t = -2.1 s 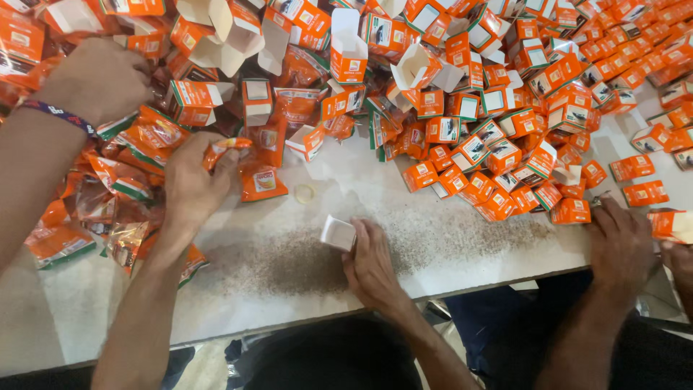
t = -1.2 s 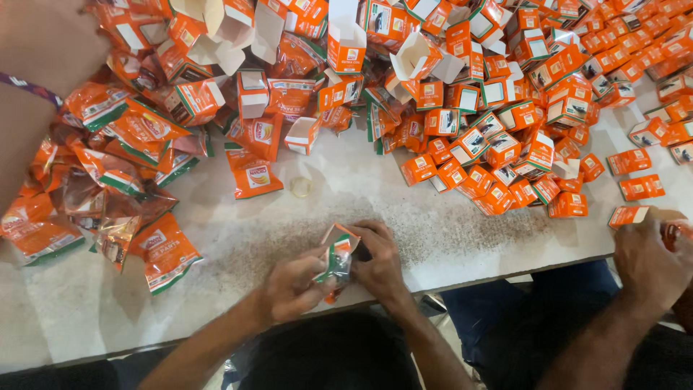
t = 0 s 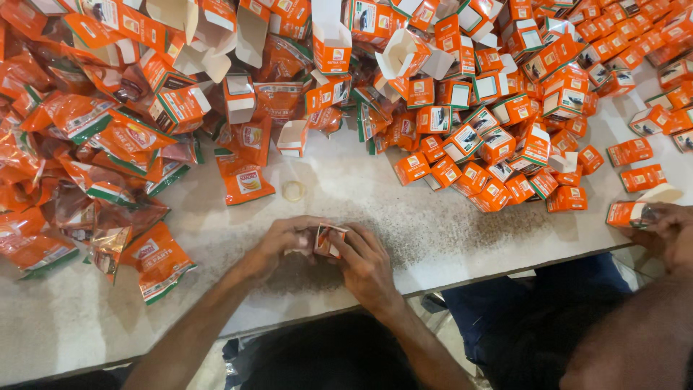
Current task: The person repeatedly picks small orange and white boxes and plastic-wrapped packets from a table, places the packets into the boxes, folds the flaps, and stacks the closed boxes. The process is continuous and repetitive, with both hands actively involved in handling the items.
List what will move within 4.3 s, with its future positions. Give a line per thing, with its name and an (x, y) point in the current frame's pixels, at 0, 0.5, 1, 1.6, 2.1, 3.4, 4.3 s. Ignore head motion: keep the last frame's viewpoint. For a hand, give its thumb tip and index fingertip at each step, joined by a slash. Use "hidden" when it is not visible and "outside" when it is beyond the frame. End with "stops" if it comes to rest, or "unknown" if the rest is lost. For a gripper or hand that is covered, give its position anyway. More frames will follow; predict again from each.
small orange and white box: (329, 242) (330, 243) (334, 245) (332, 246) (396, 185) stops
small orange and white box: (293, 136) (293, 136) (293, 136) (293, 136) (292, 145) (335, 243) (319, 237)
orange and green plastic packet: (247, 182) (247, 182) (247, 182) (247, 182) (247, 182) (324, 242) (313, 238)
left hand: (307, 244)/(330, 229) (325, 253)/(334, 235) (321, 263)/(330, 249) (325, 280)/(331, 255) (293, 160)/(291, 136) (318, 264)/(323, 254) (315, 250)/(303, 213)
right hand: (339, 259)/(330, 232) (333, 259)/(337, 246) (337, 257)/(348, 236) (338, 258)/(346, 230) (354, 221)/(380, 192) (336, 257)/(331, 228) (329, 257)/(329, 225)

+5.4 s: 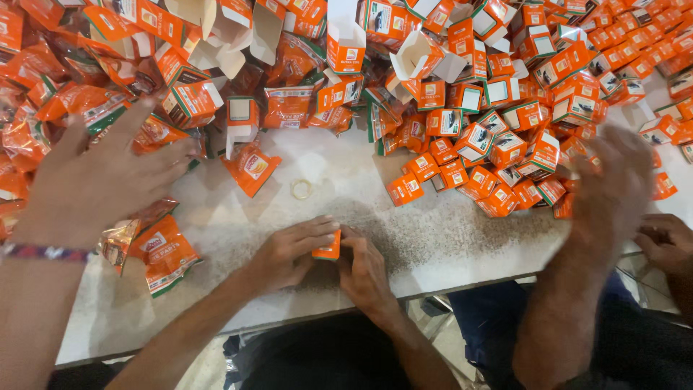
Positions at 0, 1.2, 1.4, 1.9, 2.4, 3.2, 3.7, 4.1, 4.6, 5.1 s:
small orange and white box: (327, 244) (393, 190) (387, 193) stops
small orange and white box: (241, 119) (278, 142) (323, 226) (337, 241) (338, 232) (331, 232) (331, 234) (334, 235) (338, 239) (334, 241)
orange and green plastic packet: (251, 168) (251, 168) (251, 168) (287, 207) (331, 250) (330, 233) hidden hidden hidden hidden
left hand: (320, 259)/(332, 239) (263, 150)/(261, 135) (301, 225)/(321, 205) (286, 214)/(300, 195) (317, 259)/(333, 240) (336, 226)/(323, 222) (316, 226)/(329, 225) (328, 237)/(330, 222) (331, 256)/(330, 246) (309, 283)/(336, 250)
right hand: (339, 253)/(344, 237) (336, 226)/(363, 188) (327, 244)/(331, 202) (330, 261)/(340, 228) (337, 259)/(346, 230) (335, 253)/(348, 226) (344, 255)/(336, 227) (346, 255)/(341, 241) (340, 253)/(351, 240) (337, 252)/(351, 236)

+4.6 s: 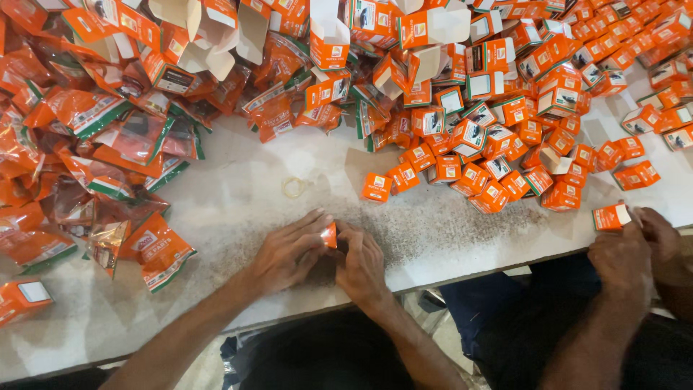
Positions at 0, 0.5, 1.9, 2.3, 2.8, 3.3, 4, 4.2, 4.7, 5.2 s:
small orange and white box: (329, 235) (325, 237) hidden (387, 184) stops
small orange and white box: (329, 41) (329, 41) (379, 191) (324, 226) (324, 232) (330, 230) (324, 226) (325, 228) (328, 237) (334, 238)
orange and green plastic packet: (272, 118) (272, 118) (272, 118) (280, 164) (293, 230) (326, 232) (321, 226) hidden hidden hidden
left hand: (322, 251)/(320, 241) (302, 279)/(327, 245) (352, 214)/(368, 172) (285, 144)/(288, 119) (295, 239)/(280, 244) (316, 245)/(325, 229) (325, 224)/(322, 221) (314, 220)/(316, 224) (320, 255)/(331, 237) (314, 258)/(320, 249)
right hand: (331, 248)/(342, 234) (329, 248)/(341, 231) (367, 215)/(382, 178) (327, 244)/(335, 212) (332, 249)/(333, 219) (338, 248)/(335, 218) (337, 246)/(334, 220) (337, 246)/(333, 221) (343, 247)/(341, 226) (338, 251)/(344, 223)

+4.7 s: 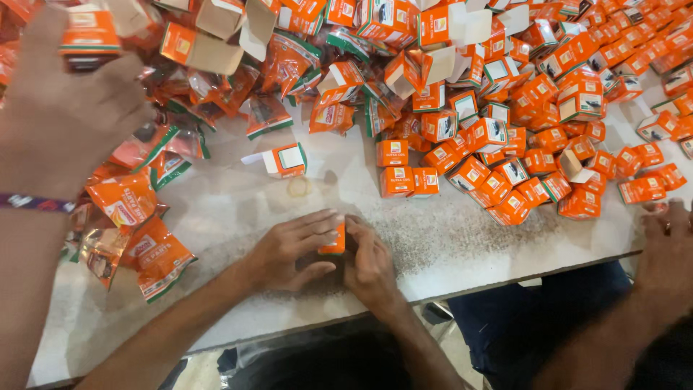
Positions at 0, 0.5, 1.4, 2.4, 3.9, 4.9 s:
small orange and white box: (286, 160) (286, 160) (339, 221) (344, 226) (343, 238) (375, 198)
orange and green plastic packet: (267, 116) (267, 116) (275, 110) (345, 243) hidden hidden
left hand: (323, 255)/(335, 236) (318, 259)/(324, 249) (275, 127)/(269, 92) (326, 253)/(344, 229) (327, 243)/(341, 225) (281, 225)/(277, 193)
right hand: (348, 247)/(346, 225) (343, 251)/(349, 221) (336, 241)/(350, 204) (347, 249)/(352, 224) (336, 254)/(345, 230) (372, 210)/(391, 178)

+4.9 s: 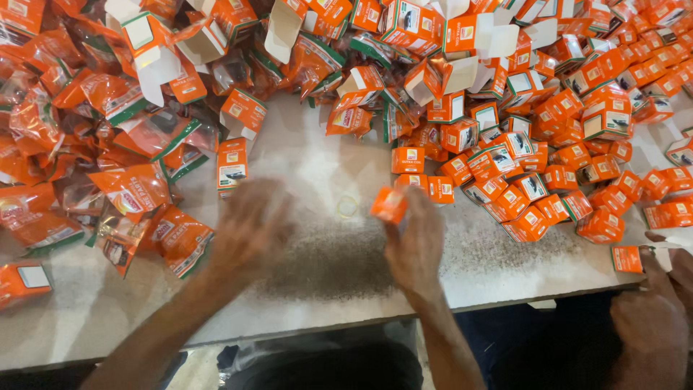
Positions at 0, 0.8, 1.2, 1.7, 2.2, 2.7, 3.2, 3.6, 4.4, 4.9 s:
small orange and white box: (231, 165) (363, 230) (358, 239) (359, 239) (354, 235) (353, 235) (353, 244) (362, 247) hidden hidden
small orange and white box: (243, 113) (243, 113) (243, 113) (243, 113) (243, 113) (243, 113) (243, 113) (243, 113) (316, 170) (363, 236)
small orange and white box: (360, 86) (355, 98) (312, 108) stops
orange and green plastic packet: (349, 120) (336, 180) (328, 216) (352, 242) (351, 236) hidden hidden hidden hidden hidden
left hand: (293, 226)/(292, 193) (347, 145)/(369, 120) (319, 240)/(322, 222) (346, 263)/(356, 236) (354, 236)/(351, 222) (334, 228)/(349, 227) (345, 257)/(359, 240) (338, 260)/(348, 252) (316, 170)/(310, 162) (399, 132)/(414, 109)
right hand: (385, 217)/(408, 185) (355, 251)/(382, 210) (351, 261)/(363, 226) (358, 257)/(365, 231) (347, 259)/(367, 232) (356, 257)/(359, 229) (358, 259)/(369, 234) (358, 260)/(374, 237) (332, 250)/(365, 202) (349, 253)/(365, 216)

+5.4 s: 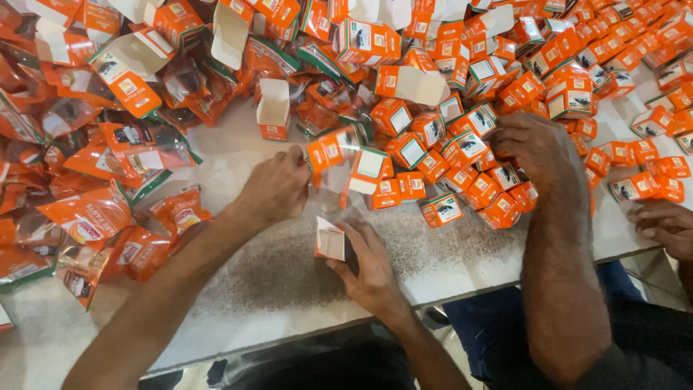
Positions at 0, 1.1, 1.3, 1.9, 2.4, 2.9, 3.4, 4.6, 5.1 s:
small orange and white box: (330, 241) (328, 250) (319, 250) (319, 248) (325, 252) (323, 251) hidden hidden hidden
small orange and white box: (330, 149) (327, 172) (327, 172) (327, 172) (327, 172) (327, 172) (328, 233) (313, 253) (310, 248)
small orange and white box: (366, 173) (333, 197) stops
orange and green plastic packet: hidden (318, 123) (318, 123) (318, 123) (318, 123) (318, 123) (318, 123) (293, 275) (304, 249)
left hand: (302, 193)/(307, 173) (319, 254)/(318, 238) (322, 244)/(312, 216) (316, 244)/(319, 241) (314, 269)/(319, 254) (311, 268)/(312, 248) (319, 214)/(319, 208) (293, 276)/(285, 272) (308, 273)/(307, 254)
right hand: (329, 262)/(340, 222) (330, 269)/(333, 236) (322, 271)/(342, 236) (325, 267)/(323, 243) (330, 263)/(343, 245) (336, 265)/(338, 232) (336, 240)/(351, 207) (316, 275)/(318, 236) (322, 274)/(324, 237)

